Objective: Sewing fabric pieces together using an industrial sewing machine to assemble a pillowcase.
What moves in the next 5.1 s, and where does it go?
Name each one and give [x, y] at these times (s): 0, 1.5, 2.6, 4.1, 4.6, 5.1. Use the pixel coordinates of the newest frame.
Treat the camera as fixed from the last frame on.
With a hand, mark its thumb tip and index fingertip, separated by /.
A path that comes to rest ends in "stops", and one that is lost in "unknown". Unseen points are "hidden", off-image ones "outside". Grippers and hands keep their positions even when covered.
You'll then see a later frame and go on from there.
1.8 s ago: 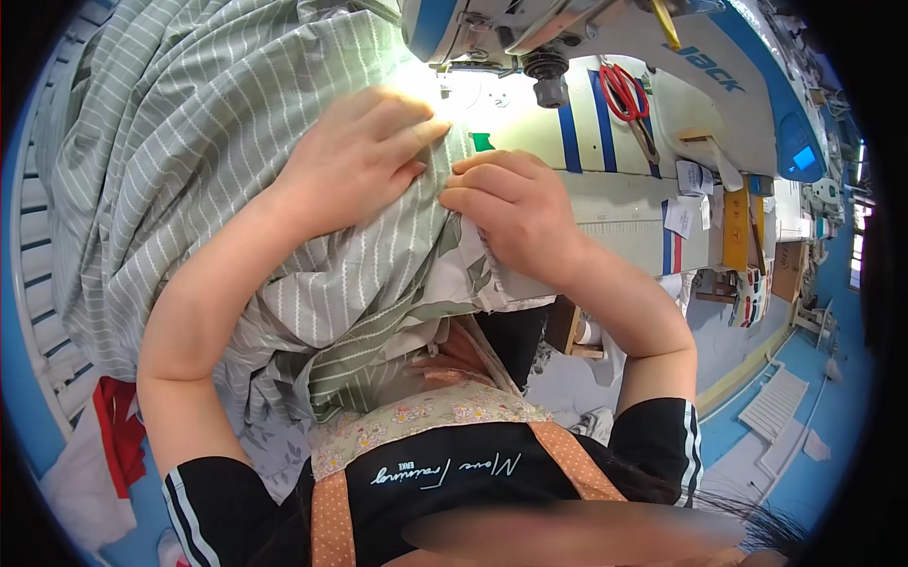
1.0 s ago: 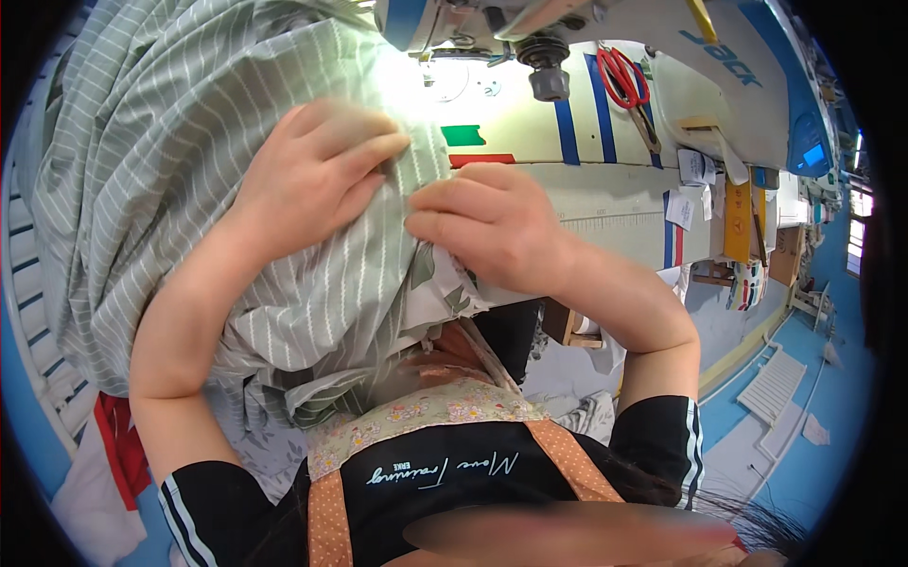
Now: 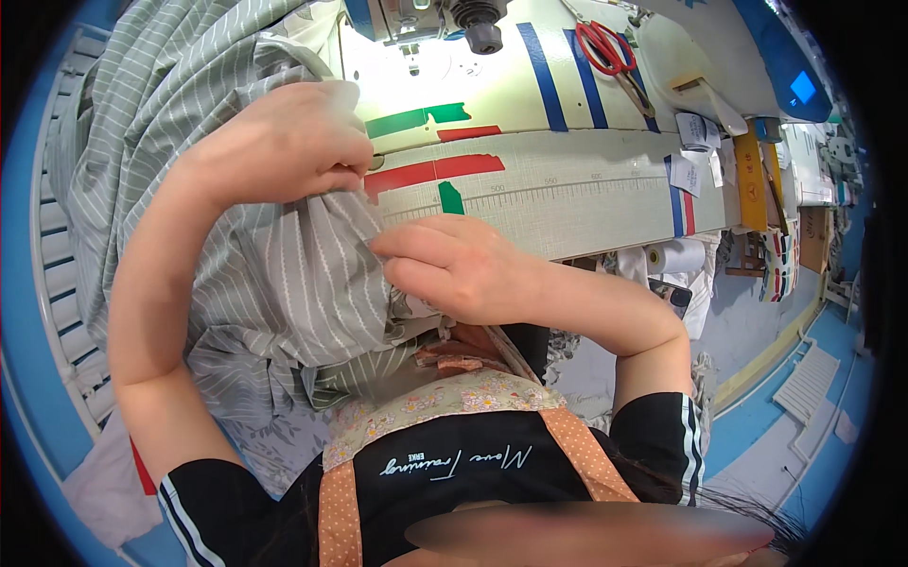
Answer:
green striped fabric: [248, 227] [234, 167] [292, 170] [292, 257] [249, 316] [224, 398]
white leaf-print fabric: [411, 305] [455, 266] [471, 261] [452, 231] [452, 231] [431, 260]
left hand: [347, 179]/[351, 159] [366, 159]/[377, 116] [391, 108]/[407, 100] [310, 143]/[314, 119] [375, 417]/[371, 407] [388, 363]/[330, 352]
right hand: [415, 293]/[401, 272] [436, 207]/[403, 190] [460, 154]/[431, 142] [477, 107]/[464, 73] [383, 368]/[381, 346] [219, 413]/[226, 414]

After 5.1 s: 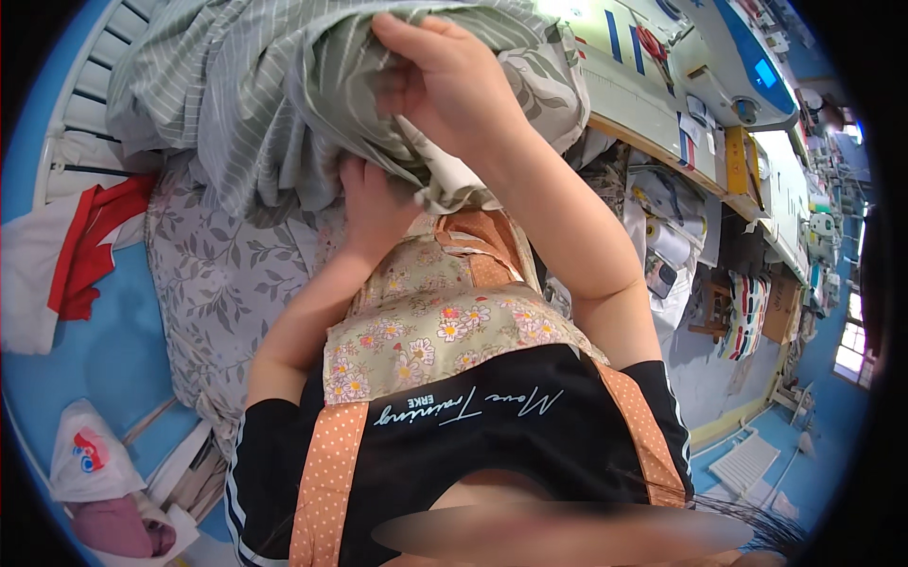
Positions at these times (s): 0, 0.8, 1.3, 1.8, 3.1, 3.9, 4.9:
green striped fabric: [284, 99] [255, 102] [223, 104] [286, 135] [241, 7] [271, 36] [271, 36]
white leaf-print fabric: [490, 135] [459, 110] [354, 148] [419, 168] [458, 115] [423, 112] [417, 143]
narrow white fabric strip: [461, 241] [461, 241] hidden hidden [450, 206] [463, 239] [498, 291]
left hand: [426, 194]/[389, 144] [432, 164]/[437, 134] [92, 284]/[86, 269] [273, 368]/[270, 367] [331, 53]/[353, 8] [439, 229]/[454, 209] [436, 287]/[433, 280]
right hand: [374, 14]/[351, 40] outside outside [387, 204]/[382, 172] [568, 286]/[569, 276] [474, 216]/[483, 195] [503, 261]/[510, 251]

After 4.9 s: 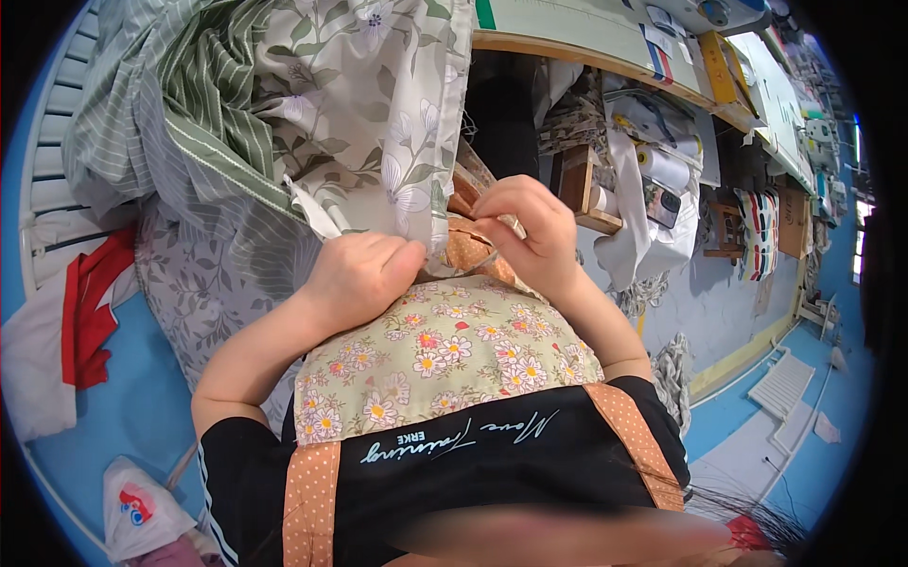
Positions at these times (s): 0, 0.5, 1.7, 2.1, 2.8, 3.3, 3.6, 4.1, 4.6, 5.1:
white leaf-print fabric: [369, 120] [369, 130] [377, 80] [383, 81] [388, 75] [395, 72] [396, 77] [387, 80] [385, 87] [381, 97]
narrow white fabric strip: [480, 258] [547, 119] [669, 58] [556, 70] [517, 72] [568, 82] [578, 80] [532, 72] [496, 89] [486, 97]
left hand: [411, 268]/[405, 262] [422, 279]/[416, 275] [408, 264]/[401, 257] [419, 255]/[416, 251] [424, 239]/[432, 224] [442, 229]/[449, 213] [450, 231]/[457, 217] [457, 242]/[453, 233] [463, 260]/[454, 254] [465, 264]/[459, 255]
right hand: [475, 224]/[479, 212] [592, 165]/[587, 148] [735, 138]/[723, 131] [591, 148]/[600, 140] [518, 127]/[533, 95] [594, 147]/[597, 128] [606, 152]/[608, 136] [570, 157]/[568, 144] [505, 192]/[506, 175] [489, 197]/[486, 179]

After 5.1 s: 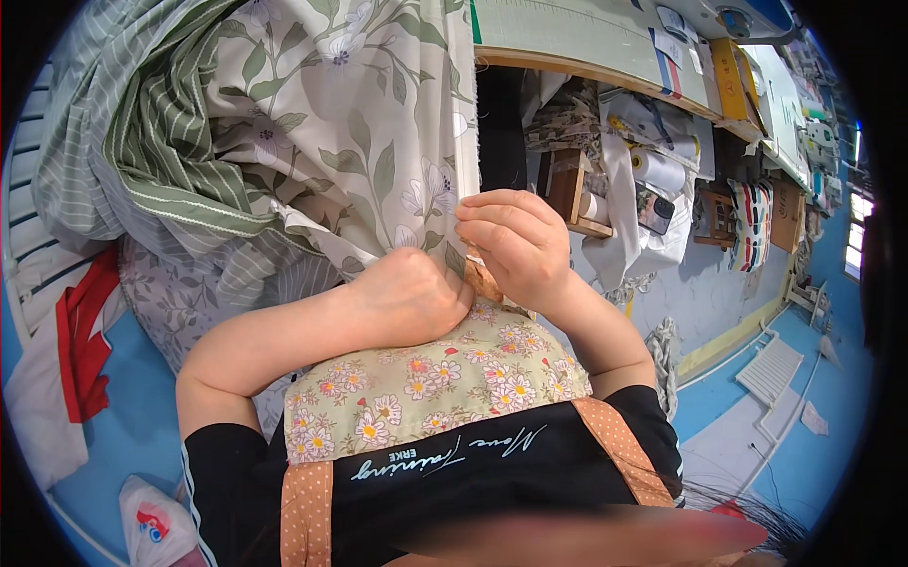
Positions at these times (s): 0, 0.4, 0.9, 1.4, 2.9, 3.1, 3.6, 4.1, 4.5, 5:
green striped fabric: [135, 128] [135, 128] [135, 128] [135, 128] [135, 128] [135, 128] [115, 68] [151, 44] [164, 38] [253, 64]
white leaf-print fabric: [348, 128] [347, 128] [347, 123] [348, 99] [352, 102] [344, 99] [341, 98] [367, 92] [343, 90] [456, 160]
narrow white fabric strip: [467, 128] [461, 128] [460, 124] [462, 111] [458, 113] [455, 109] [460, 80] [465, 102] [454, 102] [459, 121]
left hand: [446, 304]/[439, 294] [448, 301]/[443, 289] [447, 300]/[437, 295] [442, 301]/[433, 295] [442, 300]/[432, 295] [441, 307]/[423, 299] [174, 34]/[159, 16] [244, 59]/[227, 48] [141, 102]/[141, 100] [409, 242]/[400, 236]
right hand: [470, 241]/[466, 228] [460, 238]/[453, 226] [460, 235]/[450, 220] [466, 246]/[455, 231] [463, 258]/[450, 236] [461, 262]/[448, 242] [457, 226]/[448, 218] [473, 247]/[463, 235] [452, 242]/[444, 228] [455, 253]/[448, 233]

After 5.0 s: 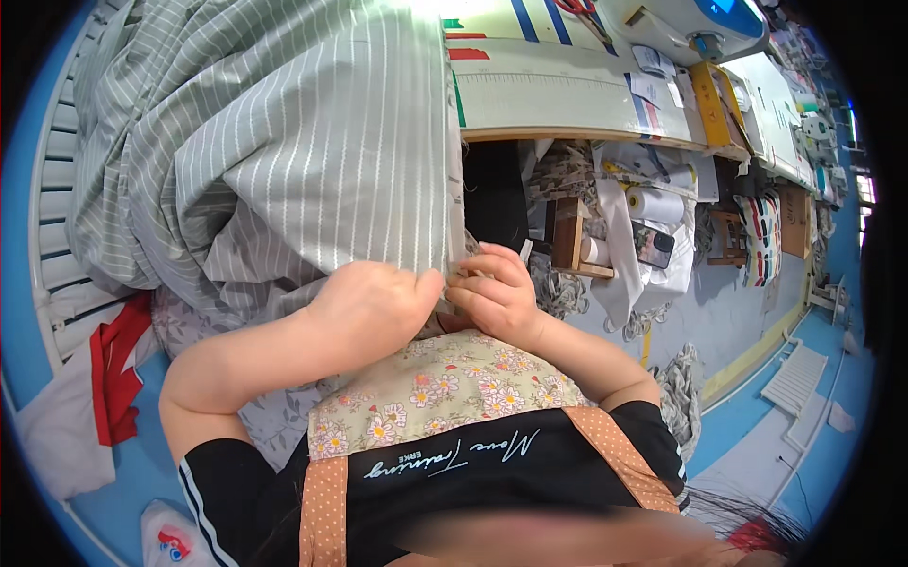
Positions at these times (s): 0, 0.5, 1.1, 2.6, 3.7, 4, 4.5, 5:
green striped fabric: [277, 149] [281, 156] [273, 96] [335, 33] [290, 96] [286, 97] [288, 86] [289, 67]
narrow white fabric strip: [457, 191] [457, 195] [455, 183] hidden [445, 94] [447, 99] hidden hidden
left hand: [417, 304]/[408, 300] [424, 302]/[425, 289] [403, 19]/[395, 13] outside [406, 207]/[407, 188] [405, 207]/[408, 193] [396, 164]/[395, 152] outside
right hand: [460, 308]/[452, 292] [459, 301]/[452, 287] [451, 307]/[446, 298] [466, 194]/[455, 185] [456, 187]/[446, 174] [461, 190]/[454, 180] [458, 193]/[447, 180] [453, 192]/[445, 181]

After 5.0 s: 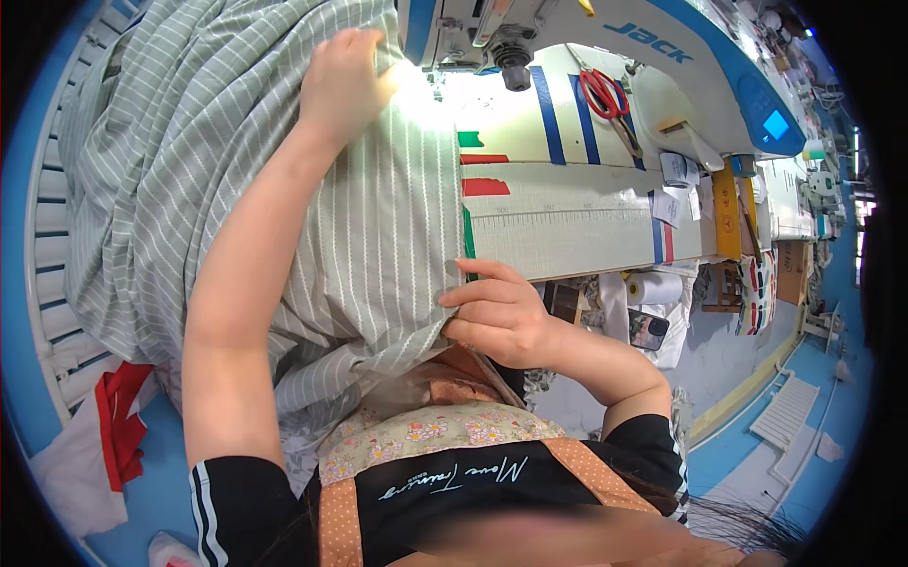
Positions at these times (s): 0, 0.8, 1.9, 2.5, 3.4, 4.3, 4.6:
green striped fabric: [291, 191] [328, 161] [309, 167] [287, 250] [263, 394] [294, 285] [289, 272]
white leaf-print fabric: hidden hidden hidden hidden hidden [388, 455] [370, 451]
left hand: [396, 64]/[385, 47] [403, 23]/[402, 12] outside [296, 90]/[292, 49] [330, 542]/[330, 541] [178, 240]/[175, 235] [115, 125]/[111, 128]
right hand: [462, 334]/[456, 327] [470, 258]/[461, 249] [480, 172]/[460, 162] [523, 146]/[504, 130] [407, 402]/[418, 400] [473, 440]/[462, 442] [452, 433]/[441, 434]

